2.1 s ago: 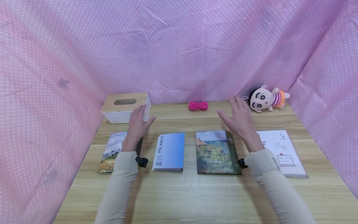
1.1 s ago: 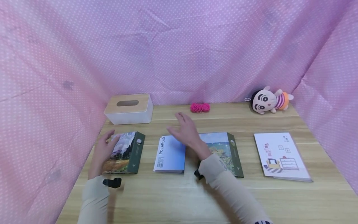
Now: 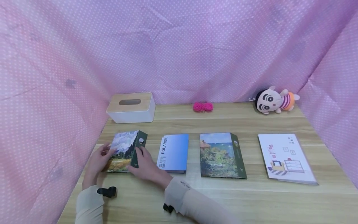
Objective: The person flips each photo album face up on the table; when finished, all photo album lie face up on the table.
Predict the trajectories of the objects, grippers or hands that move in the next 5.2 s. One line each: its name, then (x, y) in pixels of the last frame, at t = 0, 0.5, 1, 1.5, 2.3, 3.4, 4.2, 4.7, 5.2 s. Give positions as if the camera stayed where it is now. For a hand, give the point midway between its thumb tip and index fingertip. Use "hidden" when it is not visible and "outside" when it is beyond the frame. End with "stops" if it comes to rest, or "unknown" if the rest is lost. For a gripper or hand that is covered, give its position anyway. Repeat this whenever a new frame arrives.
wheat field painting photo album: (126, 151) (127, 151) (127, 152) (128, 149) (130, 147) (119, 147) (115, 148) (119, 152) (119, 153)
left hand: (108, 146) (112, 148) (114, 148) (117, 148) (120, 143) (109, 139) (102, 142) (103, 150) (104, 151)
right hand: (128, 157) (130, 157) (129, 157) (129, 151) (133, 141) (119, 147) (117, 158) (121, 161) (122, 162)

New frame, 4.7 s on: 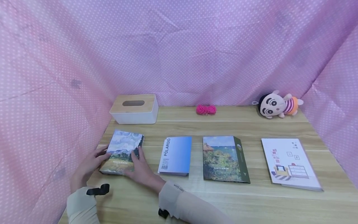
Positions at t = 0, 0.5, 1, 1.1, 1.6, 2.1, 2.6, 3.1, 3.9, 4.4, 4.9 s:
left hand: (106, 150) (107, 151) (104, 152) (104, 152) (103, 150) (102, 141) (129, 139) (156, 148) (164, 150) (163, 150) (171, 148)
right hand: (124, 162) (125, 162) (125, 163) (125, 163) (125, 159) (141, 146) (168, 138) (187, 142) (189, 148) (186, 146) (185, 141)

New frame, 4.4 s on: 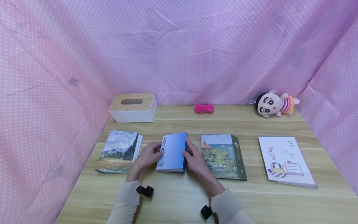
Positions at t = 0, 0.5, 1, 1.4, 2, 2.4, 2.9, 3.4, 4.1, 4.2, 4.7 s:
blue Polaroid photo album: (172, 152) (178, 149) (178, 147) (173, 147) (162, 147) (159, 149) (160, 151) stops
left hand: (162, 148) (169, 146) (172, 142) (168, 135) (160, 137) (153, 140) (149, 144) (149, 146) (149, 145) (148, 142) (168, 136)
right hand: (184, 144) (183, 139) (185, 136) (178, 137) (167, 144) (164, 149) (164, 152) (164, 153) (165, 151) (168, 150) (197, 143)

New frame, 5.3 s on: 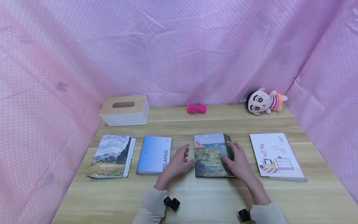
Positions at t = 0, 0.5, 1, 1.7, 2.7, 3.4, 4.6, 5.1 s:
seaside painting photo album: (215, 156) (215, 155) (215, 154) (217, 152) (210, 150) (199, 154) (200, 156) (198, 156)
left hand: (191, 152) (198, 156) (201, 156) (207, 155) (204, 140) (193, 143) (186, 147) (182, 148)
right hand: (225, 149) (229, 152) (228, 150) (227, 144) (216, 144) (206, 153) (206, 155) unknown

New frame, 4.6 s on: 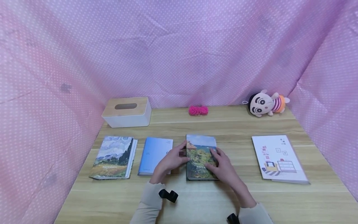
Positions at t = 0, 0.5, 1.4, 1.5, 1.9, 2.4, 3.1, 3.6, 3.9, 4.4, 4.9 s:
left hand: (188, 149) (184, 150) (186, 142) (190, 141) (220, 145) (250, 156) (265, 163) (264, 166) (264, 167) (269, 169) (268, 160)

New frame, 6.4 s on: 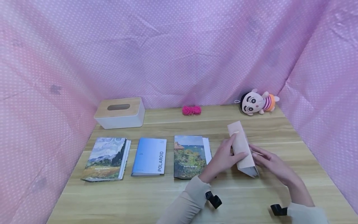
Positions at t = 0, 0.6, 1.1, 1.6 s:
left hand: (242, 142) (232, 149) (230, 150) (229, 152)

